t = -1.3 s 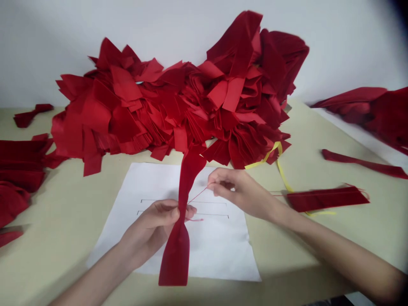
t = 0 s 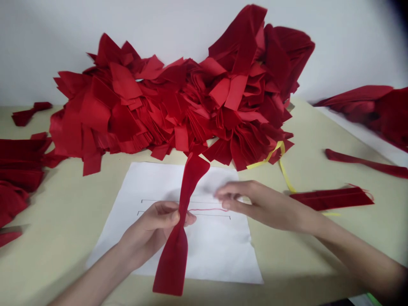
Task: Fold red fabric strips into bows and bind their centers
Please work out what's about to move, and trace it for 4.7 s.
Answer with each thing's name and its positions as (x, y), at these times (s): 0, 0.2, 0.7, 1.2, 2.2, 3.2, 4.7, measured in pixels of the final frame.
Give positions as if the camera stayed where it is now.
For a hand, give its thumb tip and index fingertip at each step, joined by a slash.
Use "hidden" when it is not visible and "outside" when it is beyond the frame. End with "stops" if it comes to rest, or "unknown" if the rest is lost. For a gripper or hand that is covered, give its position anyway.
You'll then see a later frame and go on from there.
red string: (220, 209) (218, 214) (264, 202) (268, 201) (278, 201) (266, 205) (266, 205)
left hand: (184, 211)/(187, 218) (187, 215)/(188, 219) (184, 213)/(183, 211) (181, 212)/(188, 213) (186, 213)/(188, 214) (186, 215)/(186, 208) (188, 218)/(192, 215)
right hand: (224, 199)/(218, 197) (204, 198)/(196, 196) (185, 216)/(190, 222) (203, 203)/(208, 212) (192, 213)/(190, 219) (188, 216)/(189, 220) (191, 215)/(195, 221)

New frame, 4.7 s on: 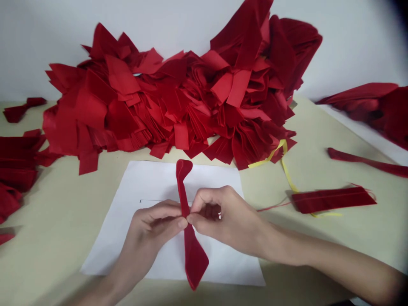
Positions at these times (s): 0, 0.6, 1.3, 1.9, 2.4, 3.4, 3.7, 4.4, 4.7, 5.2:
red fabric bow: (187, 218) (183, 235) (194, 235) (210, 296) (179, 232) (178, 213) (193, 282) (184, 245) (204, 290) (180, 206)
red string: (272, 207) (278, 209) (287, 210) (284, 205) (281, 197) (287, 206) (283, 201) (283, 197) (277, 207) (276, 195)
left hand: (188, 220)/(193, 217) (188, 231)/(192, 240) (196, 238)/(196, 242) (204, 293)/(203, 297) (183, 224)/(187, 232) (180, 210)/(183, 215) (195, 285)/(199, 286) (188, 241)/(193, 247) (193, 282)/(192, 289) (180, 207)/(187, 212)
right hand: (192, 217)/(196, 223) (198, 224)/(201, 227) (223, 247)/(224, 254) (199, 262)/(193, 262) (197, 217)/(198, 223) (217, 229)/(215, 240) (197, 239)/(196, 239) (201, 220)/(200, 229) (193, 257)/(192, 263) (202, 201)/(207, 211)

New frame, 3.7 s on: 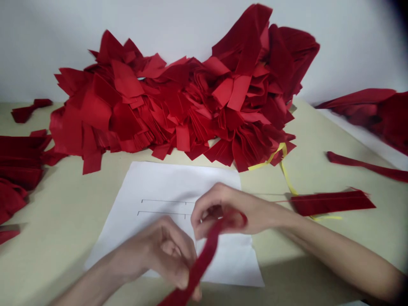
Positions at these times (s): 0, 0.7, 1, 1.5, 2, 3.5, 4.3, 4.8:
red fabric bow: (193, 279) (185, 243) (204, 288) (181, 205) (169, 197) (169, 201) (173, 199) (175, 200)
red string: (280, 201) (280, 198) (275, 209) (274, 196) hidden hidden (255, 189) (255, 189)
left hand: (195, 281)/(200, 283) (189, 239)/(194, 245) (194, 281)/(192, 287) (182, 207)/(188, 211) (170, 197)/(175, 198) (174, 192)/(171, 205) (174, 194)/(175, 205) (176, 194)/(183, 196)
right hand: (198, 237)/(197, 238) (201, 219)/(200, 228) (194, 255)/(193, 261) (202, 201)/(207, 212) (197, 200)/(172, 191) (222, 181)/(221, 187) (223, 177)/(206, 144) (198, 189)/(188, 180)

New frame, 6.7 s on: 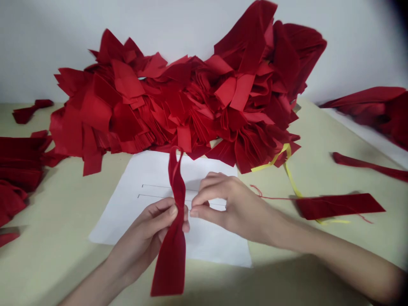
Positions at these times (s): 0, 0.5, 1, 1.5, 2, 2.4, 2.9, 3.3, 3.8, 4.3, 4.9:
red fabric bow: (180, 211) (198, 241) (185, 209) (185, 207) (189, 201) (191, 206) (186, 219) (179, 218) (183, 203) (182, 190) (185, 191)
left hand: (180, 206)/(184, 216) (201, 237)/(200, 249) (183, 205)/(190, 208) (186, 211)/(184, 215) (181, 233)/(196, 231) (167, 195)/(158, 177) (177, 217)/(176, 206) (171, 219)/(172, 213) (167, 211)/(162, 205) (156, 191)/(155, 189) (160, 197)/(163, 190)
right hand: (191, 209)/(191, 215) (209, 198)/(203, 197) (191, 205)/(191, 208) (185, 210)/(187, 208) (185, 198)/(190, 199) (195, 207)/(196, 205) (195, 212)/(190, 216) (203, 213)/(196, 215) (205, 195)/(202, 193) (217, 187)/(219, 185) (194, 200)/(193, 184)

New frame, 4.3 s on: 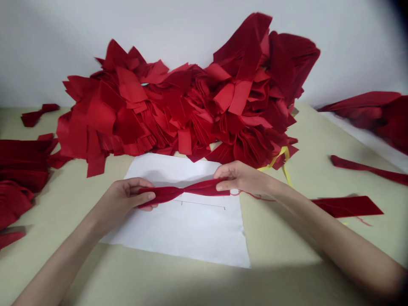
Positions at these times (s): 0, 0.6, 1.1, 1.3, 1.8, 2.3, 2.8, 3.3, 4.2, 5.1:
red fabric bow: (182, 191) (185, 192) (185, 190) (186, 191) (185, 192) (188, 192) (189, 189) (402, 157) outside outside
left hand: (157, 192)/(156, 190) (161, 198)/(164, 191) (160, 199)/(164, 192) (160, 199)/(165, 192) (160, 200)/(165, 193) (162, 197)/(165, 191) (162, 195)/(160, 187) (166, 194)/(166, 198) (170, 196)/(169, 200) (168, 198)/(170, 200)
right hand: (216, 188)/(218, 186) (193, 201)/(193, 185) (190, 186)/(191, 190) (191, 181)/(187, 180) (189, 182)/(184, 182) (185, 184)/(185, 183) (192, 186)/(189, 188) (355, 155)/(348, 145) (359, 184)/(351, 180) (334, 202)/(331, 202)

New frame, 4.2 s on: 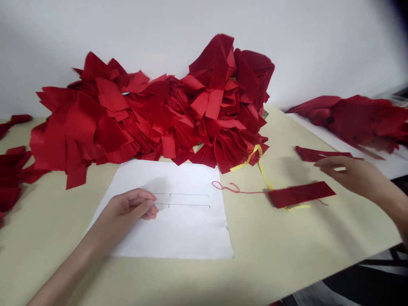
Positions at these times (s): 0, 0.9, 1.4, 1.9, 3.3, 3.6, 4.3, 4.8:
flat red fabric strip: (302, 194) (300, 194) (287, 179) (264, 151) (247, 136) (266, 104) (210, 196) (187, 233)
white paper template with lines: (167, 208) (167, 208) (167, 208) (171, 211) (171, 211) (171, 211) (177, 228) (177, 239)
red string: (236, 190) (236, 190) (247, 187) (272, 181) (263, 201) (259, 213) (261, 216) (261, 216)
left hand: (155, 197)/(155, 201) (153, 199)/(155, 202) (150, 203)/(153, 199) (162, 211)/(167, 195) (254, 177)/(252, 186) (237, 187)/(245, 187) (163, 215)/(159, 197) (185, 214)/(187, 218)
right hand: (316, 171)/(311, 169) (299, 188)/(297, 189) unknown

